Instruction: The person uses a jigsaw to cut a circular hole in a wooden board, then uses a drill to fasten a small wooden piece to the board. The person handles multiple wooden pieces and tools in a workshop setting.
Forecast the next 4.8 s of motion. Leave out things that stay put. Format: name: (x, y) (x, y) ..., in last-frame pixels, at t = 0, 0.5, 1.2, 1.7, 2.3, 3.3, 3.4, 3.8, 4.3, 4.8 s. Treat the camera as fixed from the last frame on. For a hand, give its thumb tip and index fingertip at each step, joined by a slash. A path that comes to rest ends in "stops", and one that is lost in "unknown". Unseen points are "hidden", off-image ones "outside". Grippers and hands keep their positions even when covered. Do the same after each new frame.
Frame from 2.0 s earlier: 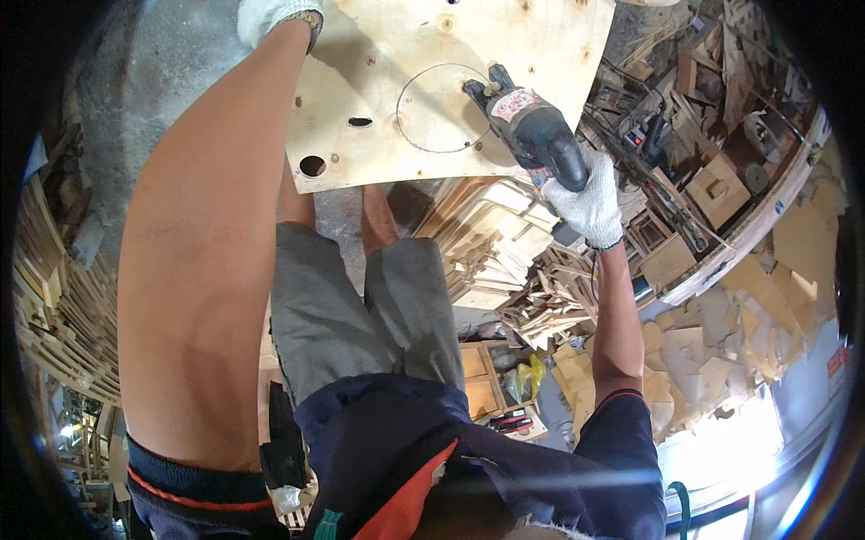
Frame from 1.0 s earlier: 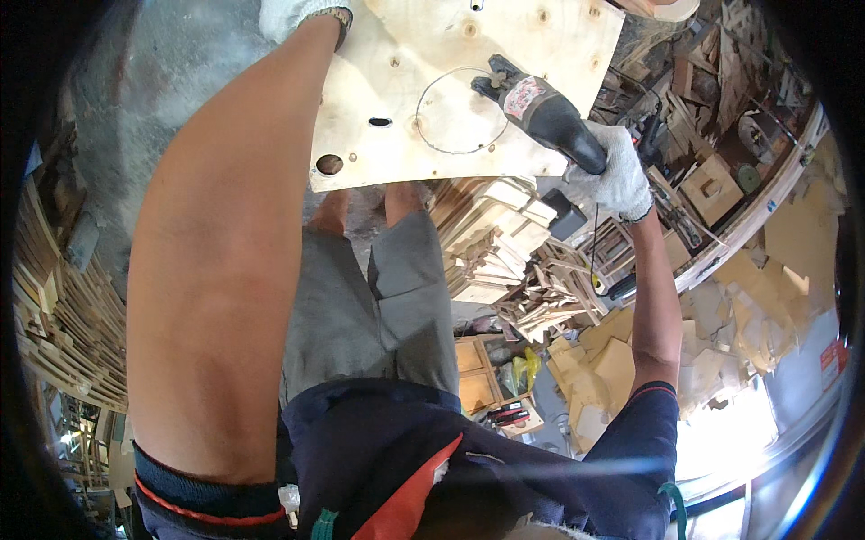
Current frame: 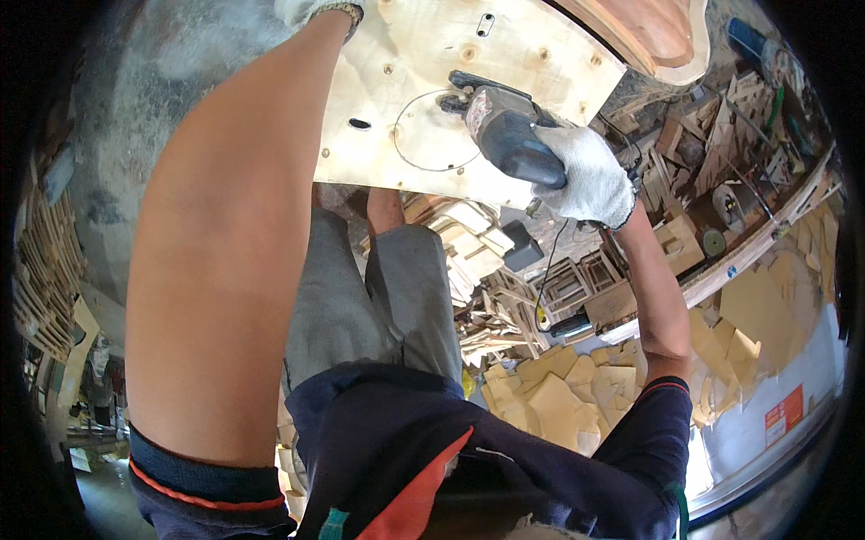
dark blue electric jigsaw: (508, 132) (504, 134) (523, 176) (511, 132) (510, 87) (501, 87) (503, 85) (496, 77) (490, 73) (480, 66)
right hand: (538, 184)/(532, 135) (533, 176)/(526, 134) (523, 255)/(535, 213) (494, 206)/(520, 179) (518, 149)/(522, 113) (491, 135)/(495, 121) (487, 130)/(493, 118) (479, 121)/(483, 110) (464, 118)/(471, 108) (442, 98)/(453, 95)

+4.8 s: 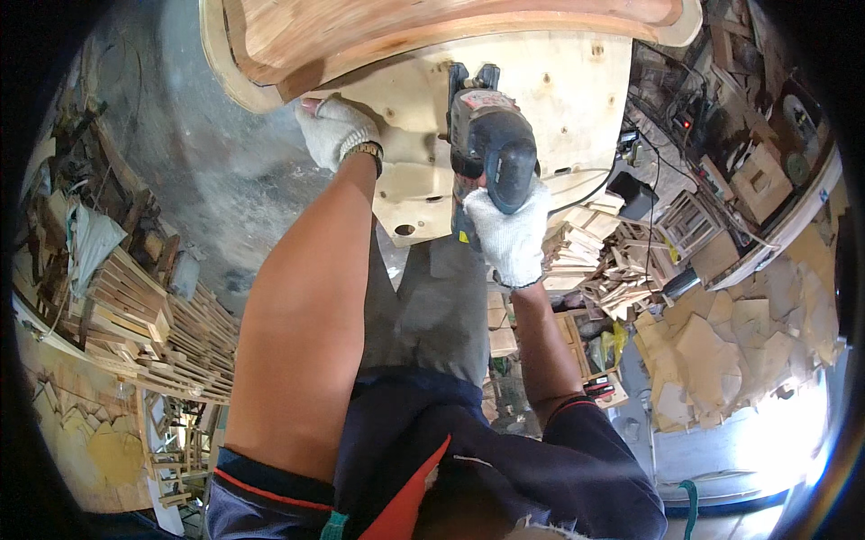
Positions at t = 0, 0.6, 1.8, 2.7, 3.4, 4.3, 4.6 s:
dark blue electric jigsaw: (489, 142) (505, 154) (511, 166) (516, 144) (526, 119) (564, 423) (593, 441)
left hand: (304, 98)/(315, 102) (299, 97)/(302, 97) (296, 100)/(303, 95) (307, 94)/(317, 100) (310, 85)/(311, 94) (321, 196)/(288, 184) (369, 279)/(358, 270)
right hand: (472, 191)/(481, 179) (467, 184)/(484, 172) (458, 183)/(469, 180) (517, 187)/(522, 180) (553, 156)/(554, 138) (544, 395)/(554, 377) (565, 400)/(572, 391)

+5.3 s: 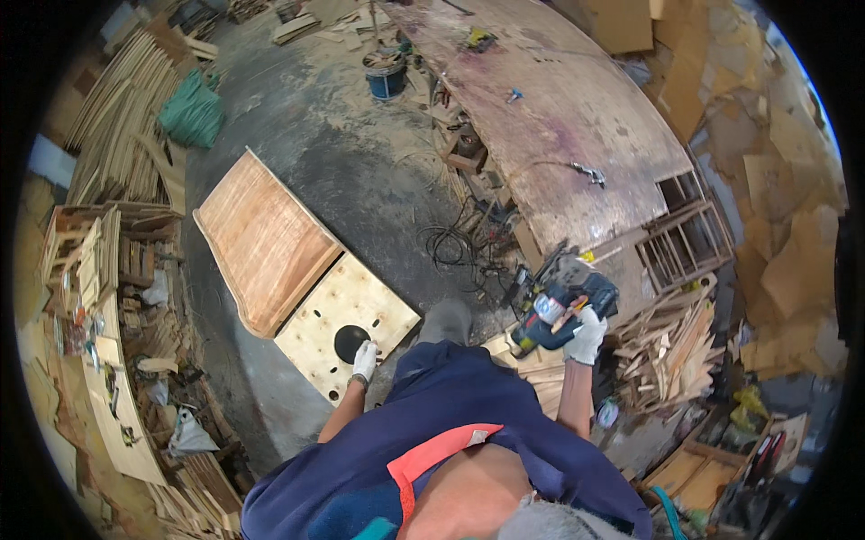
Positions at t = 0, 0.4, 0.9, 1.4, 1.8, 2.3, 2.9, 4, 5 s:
dark blue electric jigsaw: (561, 304) (559, 238) (572, 219) (569, 208) stops
electric drill with blue boring bit: hidden hidden hidden hidden hidden hidden hidden (439, 120) (444, 33)
left hand: (373, 341)/(376, 344) (374, 358)/(374, 361) (332, 204)/(329, 202) (452, 111)/(451, 94) (470, 111)/(491, 98) (467, 104)/(487, 93) (466, 107)/(488, 96) (427, 65)/(453, 70) (438, 20)/(449, 22)
right hand: (580, 307)/(580, 297) (592, 262)/(590, 256) (601, 263)/(595, 259) (464, 209)/(459, 219) (461, 210)/(467, 220) (428, 248)/(430, 258) (438, 234)/(438, 240) (394, 119)/(401, 130) (434, 44)/(449, 45)

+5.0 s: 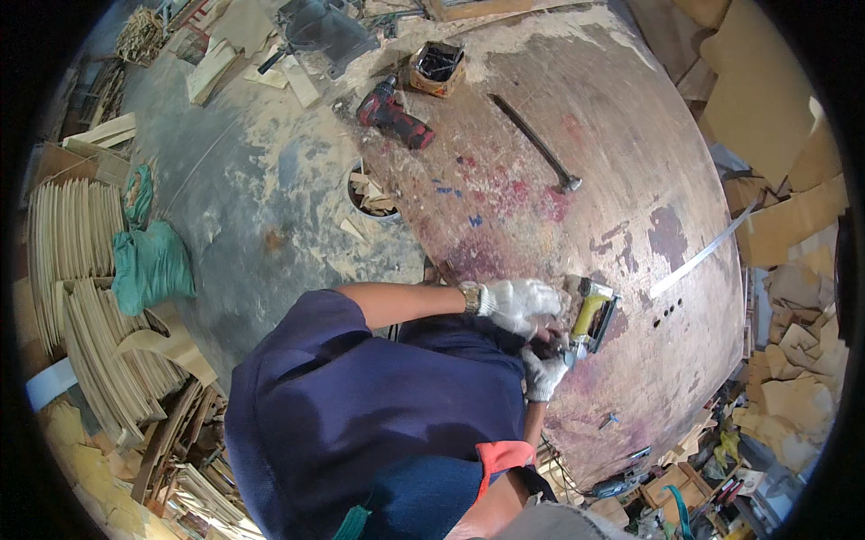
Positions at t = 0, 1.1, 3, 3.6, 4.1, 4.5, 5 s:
small brown box of bits: (438, 67) (441, 63) (488, 166) stops
black T-shaped chuck key: hidden hidden hidden hidden hidden (556, 375) (539, 361)
left hand: (543, 339)/(557, 308) (463, 108)/(453, 92) (573, 312)/(575, 310) (573, 306)/(573, 310) (565, 338)/(572, 322) (557, 336)/(559, 323) (551, 312)/(557, 318)
right hand: (525, 345)/(546, 330) (529, 361)/(549, 347) (535, 356)/(556, 333) (571, 322)/(568, 303) (580, 367)/(586, 354) (556, 379)/(558, 376) (550, 371)/(548, 369)

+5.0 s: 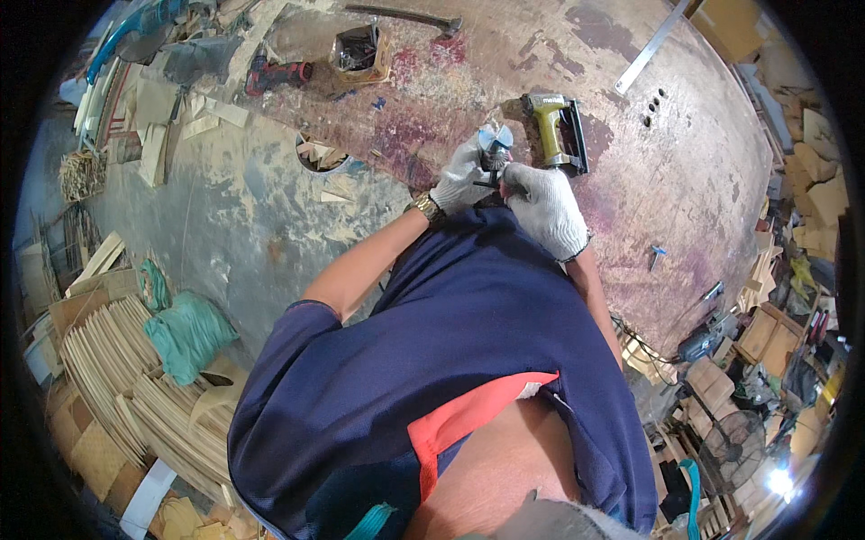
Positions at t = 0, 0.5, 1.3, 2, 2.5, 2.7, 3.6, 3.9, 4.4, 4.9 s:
electric drill with blue boring bit: (493, 165) (496, 164) (495, 164) (503, 160) (506, 163) (510, 159) (550, 161) (547, 167) (521, 181) (522, 174)
left hand: (488, 136)/(505, 143) (487, 133)/(503, 141) (486, 140)/(504, 148) (513, 191)/(511, 151) (513, 167)/(515, 145) (513, 162)/(515, 135) (549, 165)/(543, 137) (545, 165)/(541, 137) (522, 167)/(522, 142) (516, 158)/(522, 140)
right hand: (513, 193)/(509, 191) (513, 195)/(509, 193) (513, 193)/(508, 190) (514, 184)/(510, 171) (528, 170)/(526, 164) (528, 130)/(522, 133) (533, 132)/(513, 149) (532, 130)/(512, 145) (521, 148)/(514, 150) (537, 145)/(528, 152)

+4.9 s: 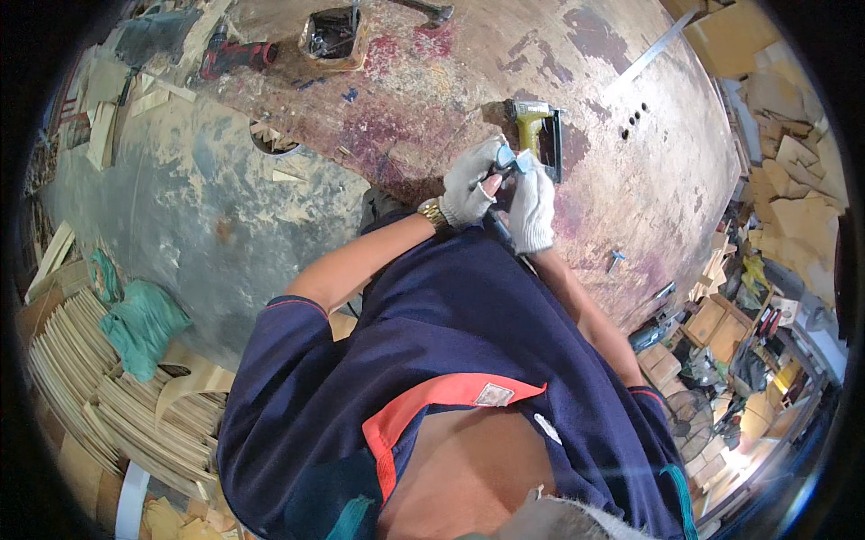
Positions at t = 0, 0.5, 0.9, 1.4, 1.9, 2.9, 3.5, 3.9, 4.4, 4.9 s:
electric drill with blue boring bit: (503, 192) (477, 175) (465, 177) (452, 172) (458, 172) (479, 190) (480, 204) (481, 203) (468, 199) (475, 200)
dark metal hammer: (422, 7) (422, 7) (422, 7) (422, 7) (422, 7) (422, 7) outside (433, 14) (475, 33) (470, 31)
black T-shaped chuck key: hidden (486, 196) (490, 200) (492, 206) (483, 183) (500, 198) (499, 202) (500, 199) (489, 191) (499, 182)
left hand: (502, 180)/(508, 157) (468, 160)/(491, 143) (484, 183)/(484, 166) (479, 179)/(476, 166) (477, 184)/(476, 169) (502, 182)/(486, 178) (493, 190)/(491, 187) (487, 189)/(488, 181) (481, 173)/(481, 163) (484, 172)/(483, 160)
right hand: (521, 162)/(510, 165) (482, 205)/(484, 195) (482, 219)/(494, 218) (506, 196)/(493, 194) (499, 169)/(493, 169) (506, 181)/(501, 182) (440, 31)/(436, 10) (440, 52)/(435, 42) (484, 76)/(466, 61) (474, 56)/(449, 51)

